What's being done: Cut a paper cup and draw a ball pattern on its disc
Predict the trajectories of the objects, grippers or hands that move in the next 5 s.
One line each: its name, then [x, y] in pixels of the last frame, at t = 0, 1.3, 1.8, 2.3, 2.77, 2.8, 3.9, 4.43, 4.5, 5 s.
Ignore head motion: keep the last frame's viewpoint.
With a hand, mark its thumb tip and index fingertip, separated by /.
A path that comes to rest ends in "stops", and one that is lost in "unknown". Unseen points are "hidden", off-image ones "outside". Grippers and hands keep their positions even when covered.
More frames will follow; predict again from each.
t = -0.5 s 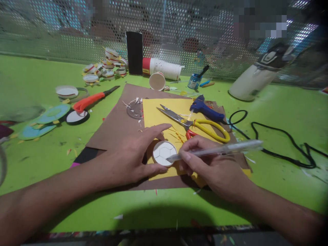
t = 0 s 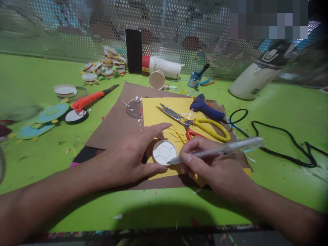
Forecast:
clear silver pen: [215, 152] [215, 150] [217, 151] [218, 149] [216, 151] [216, 151] [219, 150] [240, 140] [239, 139] [232, 138]
left hand: [163, 166]/[169, 126] [163, 165]/[171, 127] [164, 168]/[174, 130] [165, 165]/[177, 131] [163, 166]/[177, 131] [163, 166]/[177, 131] [164, 166]/[178, 131] [172, 181]/[173, 127] [174, 182]/[172, 127] [155, 167]/[175, 124]
right hand: [179, 157]/[184, 161] [179, 153]/[184, 160] [179, 158]/[184, 163] [181, 152]/[186, 159] [179, 157]/[183, 163] [179, 157]/[184, 163] [181, 154]/[187, 161] [196, 133]/[197, 143] [196, 133]/[197, 143] [195, 133]/[192, 141]

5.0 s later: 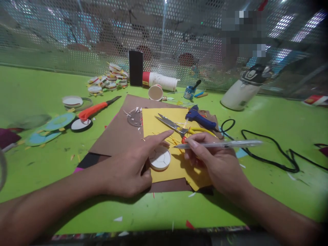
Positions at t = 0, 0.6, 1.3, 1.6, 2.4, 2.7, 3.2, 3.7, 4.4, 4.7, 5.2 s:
clear silver pen: [218, 145] [218, 146] [211, 155] [206, 155] [203, 152] stops
left hand: [153, 172]/[171, 133] [153, 170]/[170, 131] [156, 171]/[165, 131] [160, 179]/[166, 131] [160, 172]/[167, 133] stops
right hand: [188, 140]/[186, 147] [186, 142]/[185, 151] [179, 157]/[181, 162] [178, 158]/[178, 161] [175, 152]/[180, 162] [174, 155]/[179, 163] stops

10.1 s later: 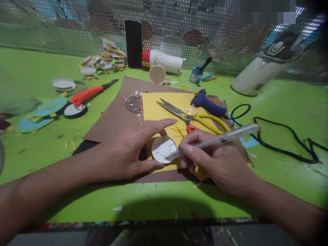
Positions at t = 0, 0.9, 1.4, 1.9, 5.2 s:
clear silver pen: [212, 143] [213, 143] [212, 144] [212, 146] [220, 128]
left hand: [162, 161]/[174, 123] [163, 162]/[178, 124] [162, 161]/[177, 124] [164, 162]/[180, 126] unknown
right hand: [179, 145]/[185, 155] [177, 145]/[185, 156] [176, 151]/[183, 160] [178, 152]/[184, 160] [193, 121]/[189, 125]

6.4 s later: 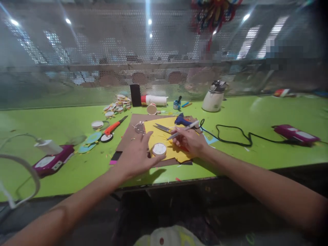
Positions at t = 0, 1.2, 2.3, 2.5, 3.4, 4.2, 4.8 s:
clear silver pen: [183, 131] [183, 133] [180, 138] [178, 138] [179, 139] stops
left hand: [164, 152]/[152, 131] [159, 155]/[159, 132] stops
right hand: [175, 127]/[172, 133] [171, 136]/[170, 138] [167, 143]/[169, 145] [164, 142]/[168, 145] [165, 144]/[168, 147] stops

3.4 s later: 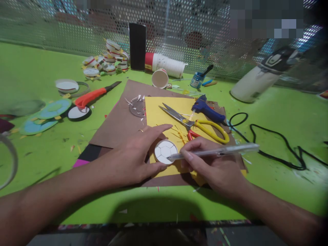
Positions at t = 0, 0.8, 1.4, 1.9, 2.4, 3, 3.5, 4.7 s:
clear silver pen: [213, 152] [214, 153] [214, 152] [216, 154] [220, 159] stops

